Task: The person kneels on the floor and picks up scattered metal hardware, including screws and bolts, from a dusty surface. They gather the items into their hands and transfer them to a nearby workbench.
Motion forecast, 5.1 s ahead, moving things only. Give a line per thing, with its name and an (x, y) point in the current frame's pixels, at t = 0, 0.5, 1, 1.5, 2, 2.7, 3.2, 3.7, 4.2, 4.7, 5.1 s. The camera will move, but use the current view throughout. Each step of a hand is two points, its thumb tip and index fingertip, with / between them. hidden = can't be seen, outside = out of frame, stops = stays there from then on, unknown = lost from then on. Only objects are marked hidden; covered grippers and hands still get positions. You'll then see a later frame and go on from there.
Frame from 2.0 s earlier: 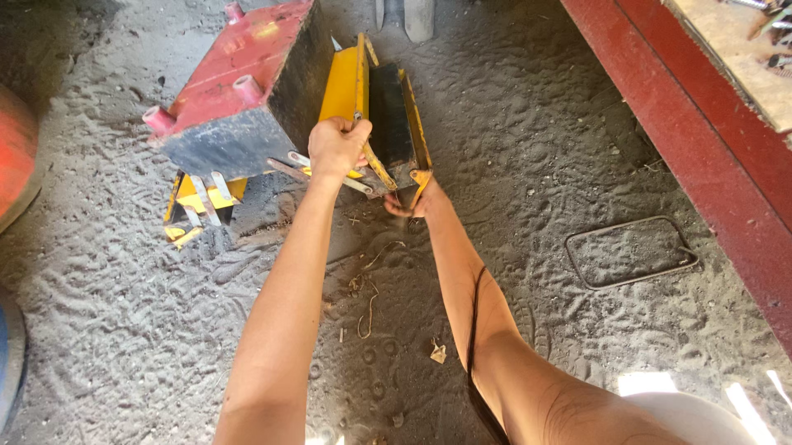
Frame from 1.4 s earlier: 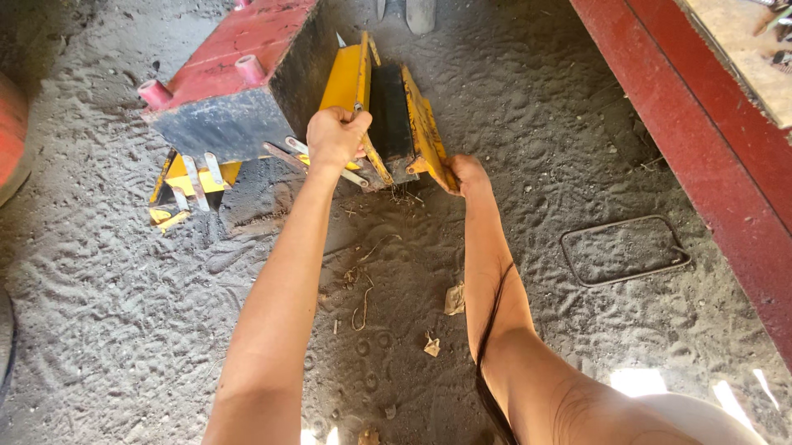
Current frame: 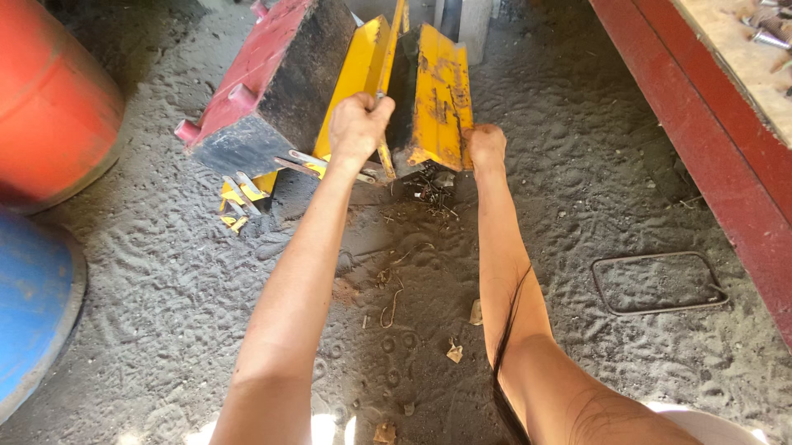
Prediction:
yellow and black metal toolbox: (324, 105) (287, 94) (210, 123) (186, 118) (178, 112) (188, 110) (172, 127) (173, 135) (154, 124) (165, 128) (175, 130)
left hand: (388, 102)/(375, 118) (297, 78)/(295, 93) (171, 77)/(179, 98) (98, 67)/(112, 88) (139, 111)/(92, 67) (170, 143)/(150, 117) (156, 144)/(141, 127) (154, 143)/(137, 130) (103, 130)/(95, 128) (128, 143)/(113, 131) (149, 145)/(135, 139)
right hand: (465, 129)/(471, 128) (418, 95)/(422, 99) (296, 78)/(300, 79) (218, 54)/(215, 47) (187, 56)/(195, 57) (196, 78)/(206, 81) (193, 79)/(190, 81) (226, 114)/(221, 106) (225, 154)/(214, 135) (211, 157)/(212, 115) (198, 198)/(198, 196)

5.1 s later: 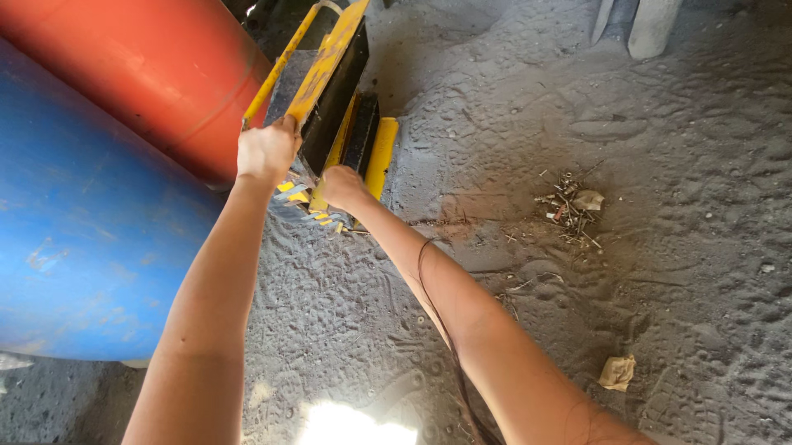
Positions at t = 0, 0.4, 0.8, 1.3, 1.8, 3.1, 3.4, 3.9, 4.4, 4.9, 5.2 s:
yellow and black metal toolbox: (319, 124) (319, 124) (322, 130) (312, 134) (316, 134) (334, 153) (343, 153) (334, 148) (357, 142) stops
left hand: (296, 136)/(286, 130) (299, 135)/(288, 129) (292, 131)/(286, 130) (262, 139)/(251, 143) (267, 143)/(256, 145) (332, 179)/(325, 173) (338, 177)/(333, 159) (344, 179)/(326, 146) (472, 205)/(475, 189) (533, 246)/(537, 241) (512, 245)/(505, 240)
right hand: (327, 188)/(328, 186) (336, 185)/(324, 153) (335, 174)/(335, 150) (354, 174)/(353, 152) (342, 168)/(341, 148) (396, 196)/(395, 172) (400, 198)/(397, 175) (397, 209)/(397, 188) (492, 240)/(495, 236) (593, 287)/(595, 277) (587, 289)/(584, 279)

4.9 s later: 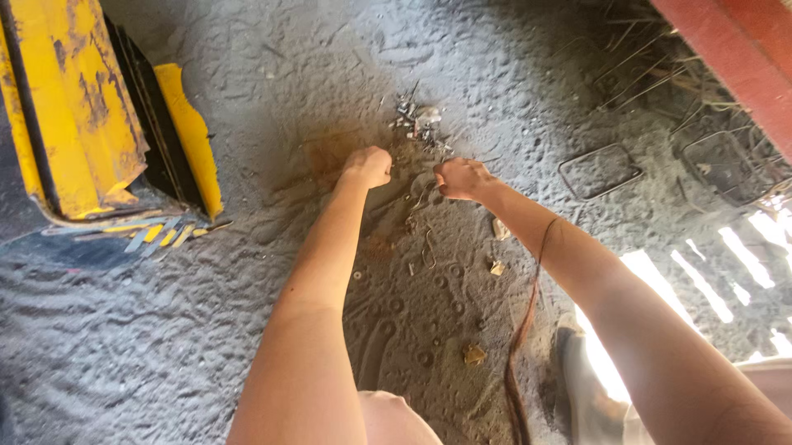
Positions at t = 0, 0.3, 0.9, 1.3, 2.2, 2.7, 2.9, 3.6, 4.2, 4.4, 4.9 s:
left hand: (383, 181)/(382, 176) (371, 187)/(358, 187) (346, 205)/(338, 197) (382, 193)/(373, 188) (402, 152)/(400, 153) (390, 158)/(394, 156) (393, 157)/(398, 155) (382, 168)/(388, 163) (364, 171)/(374, 168) (375, 177)/(385, 170) (382, 168)/(393, 162)
right hand: (445, 187)/(439, 181) (446, 189)/(436, 185) (461, 142)/(446, 141) (443, 127)/(434, 127) (419, 136)/(412, 117) (425, 136)/(414, 118) (423, 131)/(415, 121) (410, 127)/(403, 125) (417, 105)/(416, 101) (419, 121)/(414, 110) (420, 131)/(413, 123)

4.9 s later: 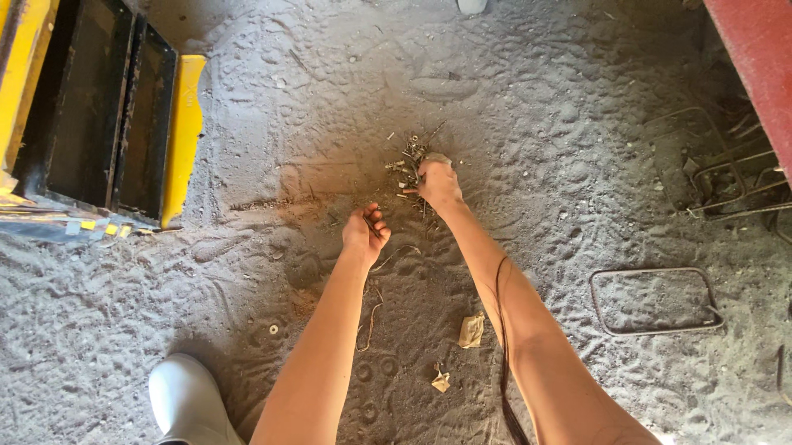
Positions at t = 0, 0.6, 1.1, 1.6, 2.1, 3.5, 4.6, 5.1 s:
handful of screws and bolts: (370, 225) (379, 222) (375, 226) (378, 219) (377, 220) (369, 222) (379, 205) (387, 204)
left hand: (362, 209)/(375, 207) (365, 206)/(382, 206) (366, 213)/(379, 211) (369, 207)/(381, 203) (367, 209)/(381, 204) (360, 202)/(366, 204) (353, 193)/(362, 190) (360, 191)/(368, 189)
right hand: (425, 182)/(421, 171) (402, 182)/(396, 172) (419, 191)/(418, 175) (422, 194)/(416, 182) (428, 190)/(420, 182) (429, 192)/(429, 185) (410, 190)/(410, 185) (408, 195)/(410, 190)

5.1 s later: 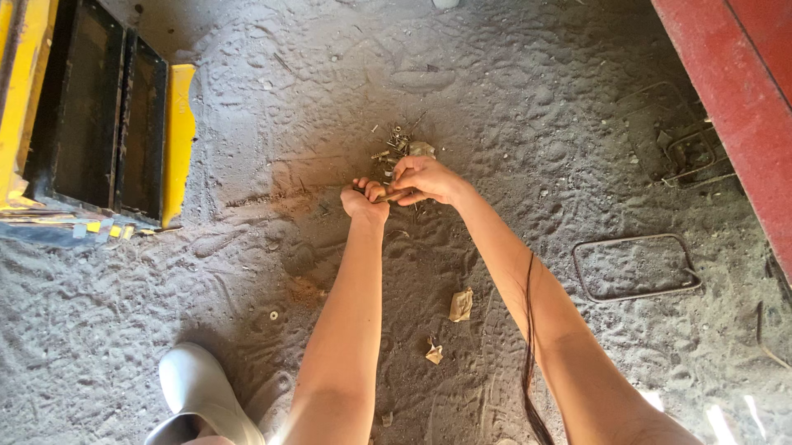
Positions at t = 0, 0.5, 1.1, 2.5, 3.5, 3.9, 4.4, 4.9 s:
handful of screws and bolts: (376, 197) (369, 195) (361, 191) (377, 219) (365, 218) (371, 213) (379, 213) (378, 214)
left hand: (350, 186)/(357, 184) (348, 193)/(365, 180) (337, 186)/(362, 169) (363, 211)/(377, 199) (355, 201)/(362, 194) (359, 198)/(368, 192) (365, 197)/(377, 198) (360, 199)/(372, 203)
right hand: (394, 184)/(395, 180) (383, 166)/(379, 162) (416, 196)/(416, 177) (422, 184)/(417, 180) (406, 184)/(401, 166) (406, 179)/(401, 176) (417, 185)/(410, 176) (415, 201)/(413, 186)

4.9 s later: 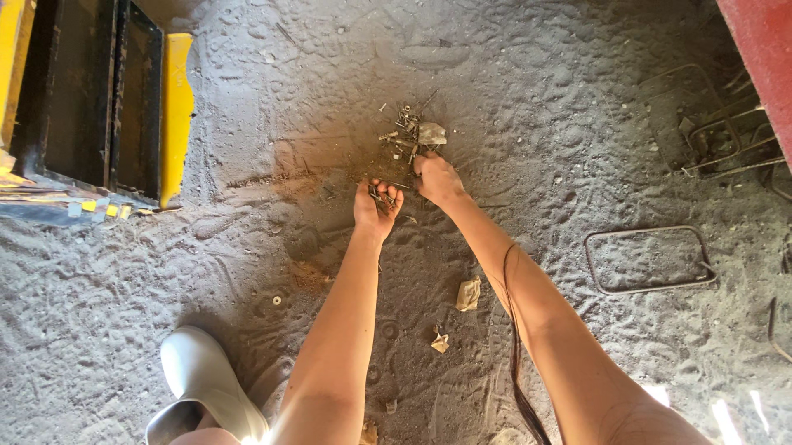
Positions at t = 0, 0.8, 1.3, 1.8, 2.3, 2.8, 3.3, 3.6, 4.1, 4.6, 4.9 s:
handful of screws and bolts: (382, 199) (378, 200) (376, 200) (354, 210) (327, 216) (330, 208) (350, 200) (347, 206) (351, 205) (360, 205) (363, 203)
left hand: (363, 183)/(377, 187) (359, 184)/(375, 188) (361, 182)/(374, 184) (335, 192)/(348, 199) (305, 196)/(318, 201) (307, 197)/(324, 191) (330, 182)/(342, 186) (332, 187)/(342, 193) (337, 187)/(345, 192) (347, 186)/(356, 191) (351, 186)/(360, 189)
right hand: (421, 185)/(419, 170) (427, 174)/(421, 169) (386, 175)/(381, 173) (410, 167)/(395, 149) (414, 166)/(403, 149) (399, 163)/(396, 149) (385, 151)/(382, 141) (418, 154)/(415, 126) (426, 172)/(418, 156) (433, 180)/(424, 164) (435, 172)/(423, 167)

